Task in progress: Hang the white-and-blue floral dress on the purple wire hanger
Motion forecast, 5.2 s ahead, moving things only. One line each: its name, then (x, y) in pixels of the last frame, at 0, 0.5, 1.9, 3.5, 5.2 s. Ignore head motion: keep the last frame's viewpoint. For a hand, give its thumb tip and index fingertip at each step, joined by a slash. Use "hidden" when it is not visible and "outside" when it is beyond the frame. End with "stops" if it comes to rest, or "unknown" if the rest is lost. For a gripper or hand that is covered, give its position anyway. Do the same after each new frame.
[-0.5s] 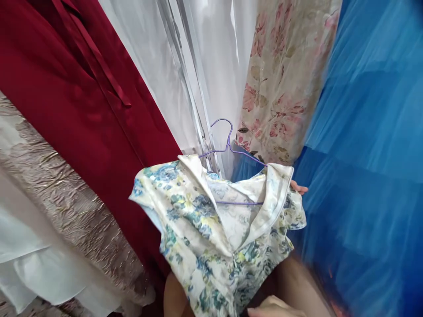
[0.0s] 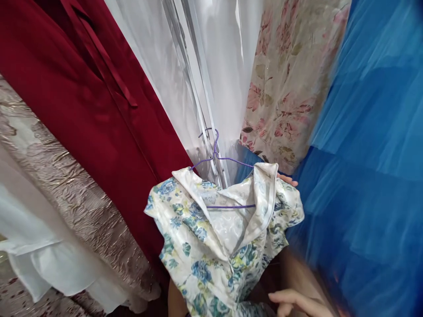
white-and-blue floral dress: hidden (228, 231) (230, 228) (250, 218) (279, 240)

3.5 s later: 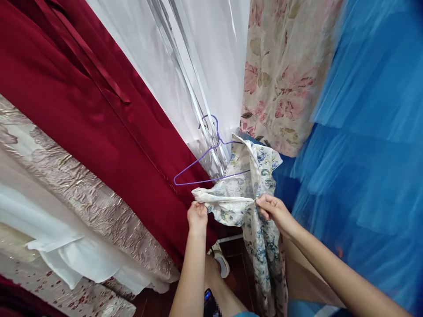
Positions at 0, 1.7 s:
white-and-blue floral dress: (254, 203) (284, 220)
left hand: (194, 195)/(196, 202) (263, 244)/(267, 238)
right hand: (258, 200)/(262, 208) (290, 151)/(291, 157)

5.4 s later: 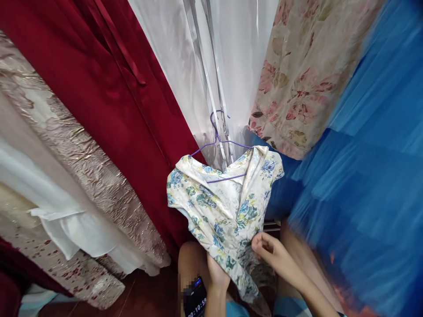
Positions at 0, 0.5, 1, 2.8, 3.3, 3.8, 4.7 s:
white-and-blue floral dress: (226, 211) (229, 212) (227, 204) (233, 182) (247, 212) (262, 242) (237, 201)
left hand: (216, 237)/(228, 227) (229, 245)/(222, 234) (239, 233)/(242, 238) (165, 158)/(170, 159) (207, 186)/(209, 188) (266, 225)/(274, 213) (203, 189)/(208, 184)
right hand: (252, 245)/(255, 251) (238, 230)/(248, 239) (236, 224)/(242, 236) (228, 185)/(237, 192) (244, 214)/(254, 221) (250, 209)/(244, 210) (238, 147)/(237, 146)

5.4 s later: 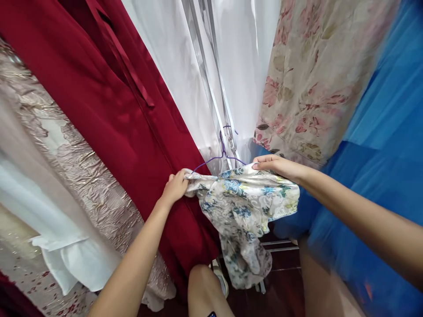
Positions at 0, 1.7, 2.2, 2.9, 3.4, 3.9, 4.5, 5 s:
white-and-blue floral dress: (241, 211) hidden hidden (246, 224) (249, 213) (249, 219) (255, 213) (256, 199)
purple wire hanger: (225, 161) hidden hidden (241, 164) stops

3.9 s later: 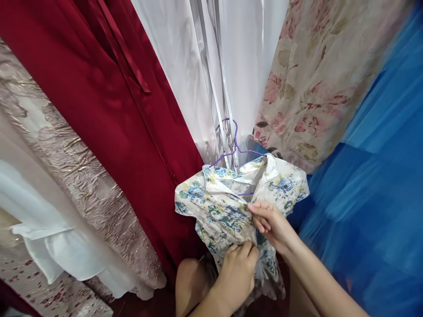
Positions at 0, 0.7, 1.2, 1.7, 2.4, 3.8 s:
white-and-blue floral dress: (241, 216) (247, 210) (249, 197) (257, 212) (277, 223) (240, 214)
left hand: (247, 261)/(257, 255) (234, 194)/(233, 175) (195, 160)/(198, 161) (201, 193)/(203, 195) (277, 230)/(285, 238) (204, 172)/(207, 164)
right hand: (247, 204)/(257, 217) (241, 178)/(247, 185) (242, 195)/(250, 202) (257, 210)/(264, 220) (276, 218)/(273, 231) (263, 198)/(250, 180)

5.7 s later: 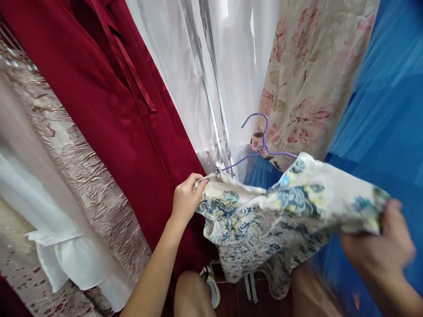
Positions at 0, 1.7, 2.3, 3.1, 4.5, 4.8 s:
white-and-blue floral dress: (274, 220) (228, 232) (226, 227) (232, 217) (232, 212) (235, 209)
purple wire hanger: (263, 159) (219, 174) stops
left hand: (207, 181)/(205, 181) (204, 261)/(218, 249) (213, 262)/(208, 254) (240, 261)/(239, 254) (213, 172)/(215, 177) (168, 170)/(173, 177)

